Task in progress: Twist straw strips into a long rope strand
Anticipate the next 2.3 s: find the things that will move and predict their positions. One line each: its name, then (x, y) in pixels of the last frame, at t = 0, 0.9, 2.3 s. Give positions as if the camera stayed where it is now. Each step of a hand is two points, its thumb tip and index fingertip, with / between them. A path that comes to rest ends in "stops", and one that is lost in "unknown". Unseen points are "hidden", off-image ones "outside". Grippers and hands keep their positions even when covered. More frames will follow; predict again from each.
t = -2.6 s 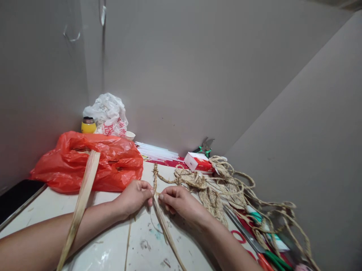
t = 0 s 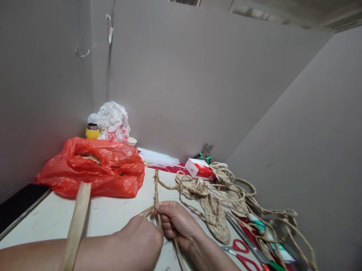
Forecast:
wide flat straw strip: (77, 224) (71, 220) (70, 224)
left hand: (166, 250)/(163, 256) (154, 206)/(154, 214) (163, 206)/(156, 208)
right hand: (154, 207)/(155, 214) (154, 209)/(159, 219) (166, 191)/(165, 201)

